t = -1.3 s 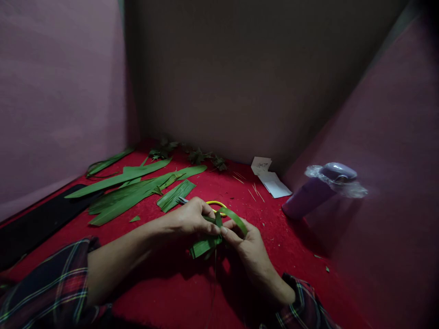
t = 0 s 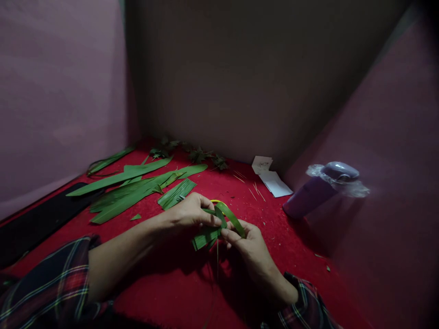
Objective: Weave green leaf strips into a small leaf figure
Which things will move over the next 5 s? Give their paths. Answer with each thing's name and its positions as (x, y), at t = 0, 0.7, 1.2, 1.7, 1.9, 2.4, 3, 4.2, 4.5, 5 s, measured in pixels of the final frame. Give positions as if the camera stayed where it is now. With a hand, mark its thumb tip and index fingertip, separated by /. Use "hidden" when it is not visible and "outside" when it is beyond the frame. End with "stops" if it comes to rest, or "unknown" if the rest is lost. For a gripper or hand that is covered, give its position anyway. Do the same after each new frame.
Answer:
woven green leaf figure: (218, 228) (218, 228) (217, 228) (217, 229) (216, 226) (216, 230) (212, 231) (216, 239) stops
left hand: (224, 222)/(219, 222) (224, 224)/(220, 223) (224, 226)/(217, 226) (226, 224)/(219, 224) (224, 224)/(217, 223) (217, 236)/(214, 236) (214, 226)/(206, 222) (220, 238)/(218, 235) (221, 239)/(218, 236) (223, 235)/(216, 231)
right hand: (220, 229)/(224, 236) (222, 228)/(225, 236) (224, 225)/(225, 236) (221, 224)/(220, 231) (225, 226)/(230, 206) (230, 219)/(225, 214) (286, 208)/(287, 201) (234, 231)/(231, 236) (227, 229)/(227, 235) (236, 232)/(239, 235)

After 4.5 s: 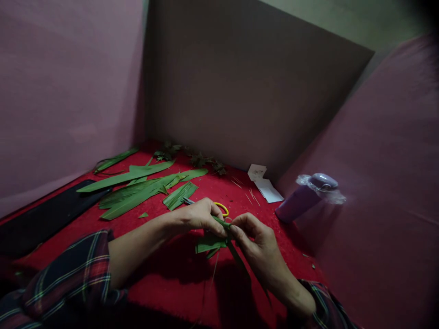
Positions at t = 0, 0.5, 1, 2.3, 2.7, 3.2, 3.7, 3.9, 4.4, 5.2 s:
right hand: (232, 226)/(231, 232) (240, 228)/(242, 232) (232, 228)/(232, 234) (230, 227)/(224, 226) (230, 219)/(227, 226) (229, 219)/(227, 219) (227, 220)/(225, 217) (230, 219)/(227, 217) (234, 219)/(229, 219) (230, 223)/(222, 219)

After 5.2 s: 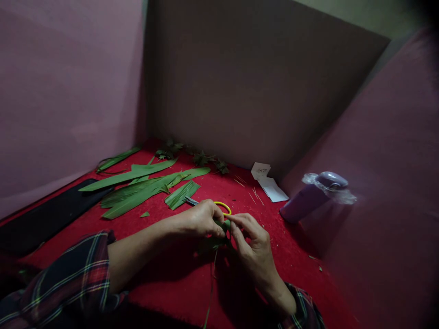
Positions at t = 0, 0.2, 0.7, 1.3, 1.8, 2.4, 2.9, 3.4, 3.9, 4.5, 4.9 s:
woven green leaf figure: (224, 230) (222, 231) (224, 225) (227, 223) (226, 219) (228, 219) (228, 221) (227, 224) stops
left hand: (224, 235)/(221, 234) (223, 233)/(222, 234) (229, 227)/(223, 232) (234, 224)/(234, 217) (235, 218)/(227, 211) (234, 218)/(227, 210) (230, 220)/(231, 210) (230, 222)/(227, 216) (231, 224)/(230, 218) (230, 224)/(231, 215) (231, 225)/(224, 217)
right hand: (232, 224)/(224, 219) (229, 225)/(223, 219) (228, 223)/(228, 219) (231, 218)/(235, 211) (234, 223)/(230, 222) (237, 223)/(232, 223) (236, 221)/(237, 228) (235, 224)/(238, 233) (236, 226)/(239, 235) (238, 228)/(242, 236) (237, 226)/(234, 230)

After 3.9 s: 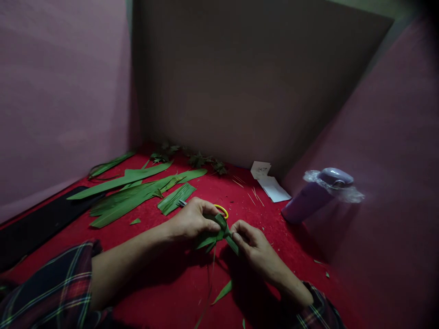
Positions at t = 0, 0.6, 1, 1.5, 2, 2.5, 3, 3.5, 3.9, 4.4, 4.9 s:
woven green leaf figure: (222, 230) (221, 231) (221, 233) (221, 233) (221, 235) (222, 240) (223, 239) (224, 239) (222, 240) (224, 240) (223, 231)
left hand: (224, 230)/(223, 223) (223, 230)/(225, 220) (224, 231)/(217, 222) (222, 233)/(227, 220) (223, 234)/(217, 226) (225, 241)/(228, 230) (228, 239)/(227, 233) (229, 239)/(225, 232) (229, 242)/(224, 235) (228, 243)/(224, 236) (226, 229)/(220, 221)
right hand: (230, 232)/(234, 242) (233, 233)/(238, 242) (231, 232)/(228, 236) (230, 231)/(235, 244) (232, 228)/(226, 230) (230, 228)/(228, 233) (231, 226)/(229, 232) (233, 225)/(230, 231) (229, 226)/(225, 227) (232, 221)/(229, 225) (232, 231)/(229, 235)

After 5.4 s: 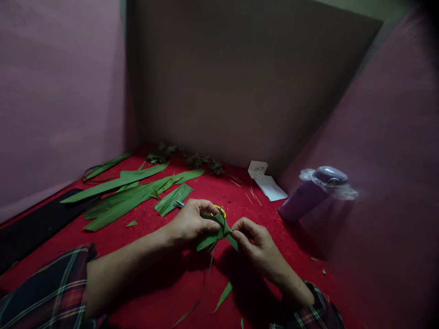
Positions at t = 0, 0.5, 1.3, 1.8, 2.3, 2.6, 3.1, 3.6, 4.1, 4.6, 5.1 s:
left hand: (222, 229)/(220, 218) (222, 228)/(221, 219) (224, 231)/(221, 224) (223, 230)/(222, 221) (224, 229)/(220, 224) (224, 232)/(219, 226) (226, 233)/(220, 227) (224, 236)/(225, 227) (225, 234)/(221, 229) (223, 217)/(224, 208) (230, 236)/(224, 234)

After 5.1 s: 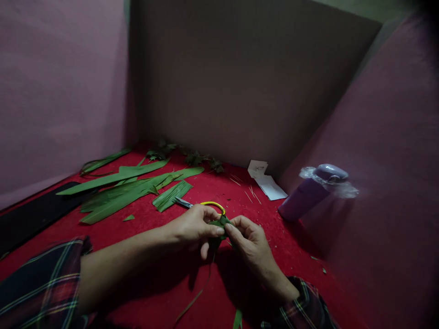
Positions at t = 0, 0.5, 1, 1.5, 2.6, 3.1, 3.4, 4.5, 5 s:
woven green leaf figure: (218, 231) (222, 230) (221, 230) (222, 232) (223, 231) (223, 233) (222, 232) (222, 245) (219, 248)
left hand: (229, 230)/(223, 229) (231, 227)/(226, 225) (232, 222)/(221, 230) (230, 220)/(223, 224) (229, 220)/(222, 226) (231, 223)/(226, 225) (229, 221)/(223, 224) (233, 234)/(222, 239) (228, 240)/(223, 243)
right hand: (226, 224)/(227, 232) (229, 224)/(233, 231) (230, 226)/(232, 234) (230, 225)/(237, 235) (231, 221)/(235, 234) (231, 222)/(236, 234) (230, 224)/(234, 234) (229, 223)/(228, 231) (230, 227)/(225, 223)

